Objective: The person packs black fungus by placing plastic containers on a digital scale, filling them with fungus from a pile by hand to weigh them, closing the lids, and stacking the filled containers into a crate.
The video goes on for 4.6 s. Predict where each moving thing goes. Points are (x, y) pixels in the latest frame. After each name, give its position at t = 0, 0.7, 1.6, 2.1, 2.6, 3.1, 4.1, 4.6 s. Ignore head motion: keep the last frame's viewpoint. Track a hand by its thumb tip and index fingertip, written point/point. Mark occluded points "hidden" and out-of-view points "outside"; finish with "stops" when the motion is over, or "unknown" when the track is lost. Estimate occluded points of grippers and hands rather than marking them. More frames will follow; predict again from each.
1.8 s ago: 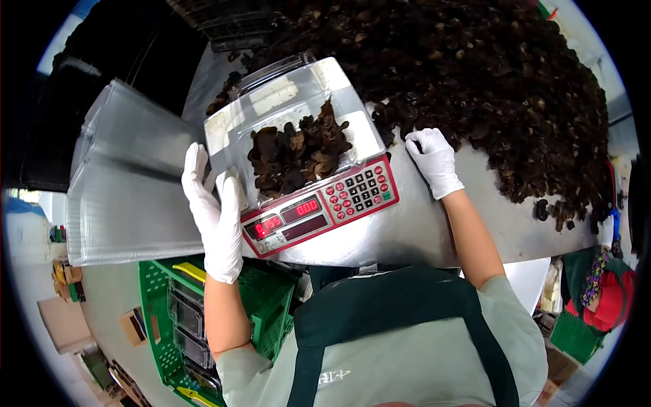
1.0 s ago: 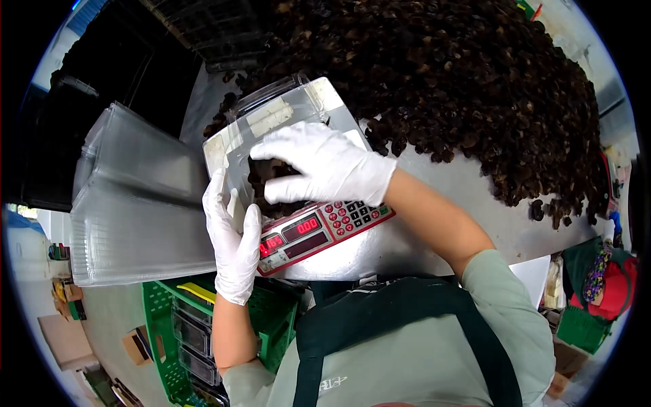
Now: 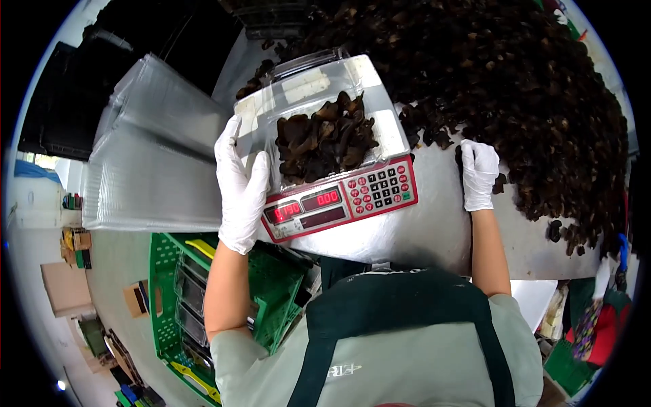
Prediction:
small piece of black fungus: hidden hidden (369, 140) (387, 121) (521, 211) hidden hidden hidden
left hand: (263, 155)/(239, 119) (323, 120)/(313, 122) (327, 140)/(322, 134) (327, 152)/(330, 124) (250, 129)/(235, 90) (255, 111)/(242, 79) (251, 172)/(261, 130) (275, 184)/(279, 152)
right hand: (463, 145)/(465, 144) (423, 124)/(420, 114) (369, 141)/(371, 128) (389, 123)/(383, 129) (523, 216)/(527, 220) (511, 220)/(518, 219) (377, 133)/(371, 106) (395, 147)/(394, 114)

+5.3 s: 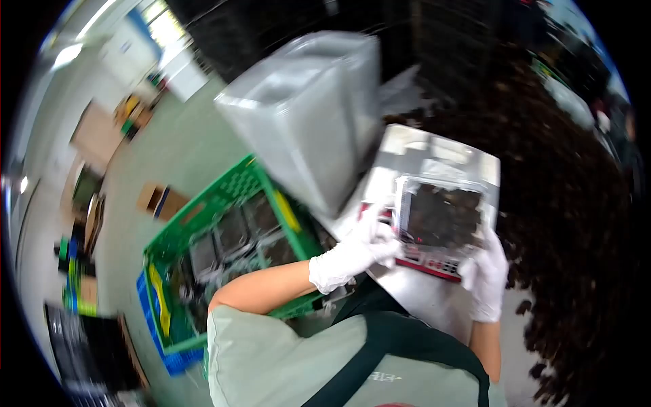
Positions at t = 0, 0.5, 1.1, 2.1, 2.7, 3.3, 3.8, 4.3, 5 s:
clear plastic clamshell container: (441, 216) (258, 253) (247, 291) hidden hidden hidden hidden hidden hidden
handful of black fungus: hidden hidden hidden hidden hidden (537, 241) (443, 183) (437, 193) (437, 193)
handful of black fungus: hidden hidden hidden hidden hidden hidden hidden (508, 215) (493, 225)
left hand: (396, 248)/(394, 203) (224, 259)/(231, 226) (211, 190)/(189, 156) (439, 235)/(449, 225) (420, 222)/(434, 196) (407, 194)/(408, 172) (408, 220)/(421, 196) (408, 220)/(417, 204) (413, 217)/(424, 201)
right hand: (477, 252)/(477, 229) (385, 243)/(376, 221) (477, 290)/(474, 280) (510, 300)/(538, 287) (505, 234)/(520, 220) (536, 236)/(536, 233) (460, 193)/(465, 182) (509, 226)/(522, 208) (495, 228)/(497, 225)

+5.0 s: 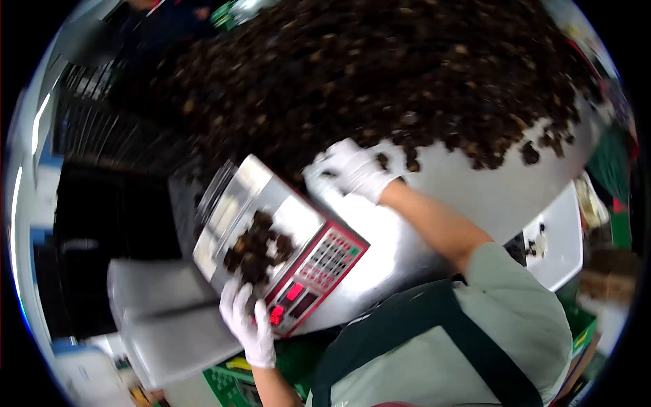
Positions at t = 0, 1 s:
handful of black fungus: (328, 171) (252, 239)
left hand: (261, 302)/(248, 288) (239, 308)/(210, 291)
right hand: (327, 178)/(326, 171) (335, 174)/(323, 134)

